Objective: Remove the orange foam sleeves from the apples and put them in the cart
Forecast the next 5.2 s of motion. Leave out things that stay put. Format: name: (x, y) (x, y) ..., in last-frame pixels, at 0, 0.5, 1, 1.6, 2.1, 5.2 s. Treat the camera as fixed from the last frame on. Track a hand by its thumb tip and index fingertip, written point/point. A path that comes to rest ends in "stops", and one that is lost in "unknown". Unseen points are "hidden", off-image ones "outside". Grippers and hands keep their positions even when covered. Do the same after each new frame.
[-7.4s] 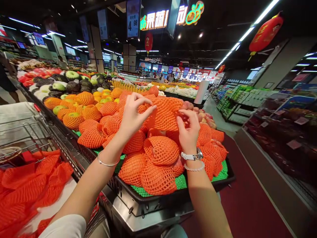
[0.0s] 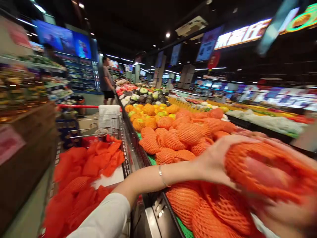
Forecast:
orange foam net sleeve: (270, 171) (240, 172) (222, 137) (220, 137) (248, 153) hidden
red apple: (267, 175) (241, 173) (222, 140) (220, 139) (248, 153) hidden
left hand: (268, 211)/(260, 141) (237, 185)/(252, 156) (222, 130)/(223, 121) (213, 129)/(233, 137) (261, 178)/(242, 132) unknown

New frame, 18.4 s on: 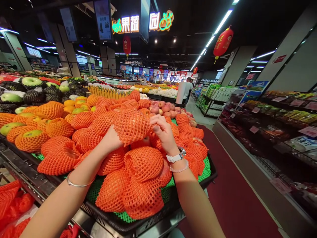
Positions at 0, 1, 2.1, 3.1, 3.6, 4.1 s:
orange foam net sleeve: (132, 126) (135, 134) (131, 119) (161, 111) (136, 125) (139, 133)
red-yellow apple: (138, 126) (138, 133) (135, 118) (160, 113) (136, 125) (139, 133)
left hand: (139, 132)/(136, 130) (141, 138)/(144, 135) (134, 120)/(127, 111) (103, 117)/(111, 113) (141, 156)/(117, 101) (145, 153)/(140, 119)
right hand: (152, 125)/(149, 129) (138, 117)/(144, 115) (140, 132)/(143, 126) (159, 118)/(164, 105) (135, 151)/(151, 108) (141, 138)/(141, 114)

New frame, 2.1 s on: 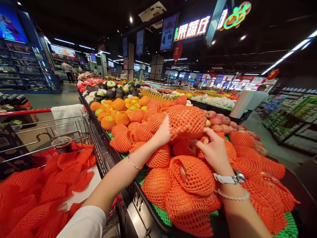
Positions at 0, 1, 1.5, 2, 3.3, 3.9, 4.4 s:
orange foam net sleeve: (186, 122) (228, 122) (201, 131) (202, 140) (199, 133) (242, 117) hidden
red-yellow apple: (191, 123) (226, 123) (201, 131) (202, 140) (199, 133) (242, 117) hidden
left hand: (192, 125)/(182, 114) (171, 116)/(178, 114) (201, 164)/(189, 104) (205, 163)/(204, 126) (198, 151)/(213, 126) (203, 181)/(217, 160) (205, 184)/(208, 164)
right hand: (193, 138)/(196, 133) (227, 130)/(231, 116) (196, 156)/(219, 117) (207, 146)/(207, 121) (183, 146)/(212, 112) (235, 124)/(248, 110) (221, 138)/(224, 131)

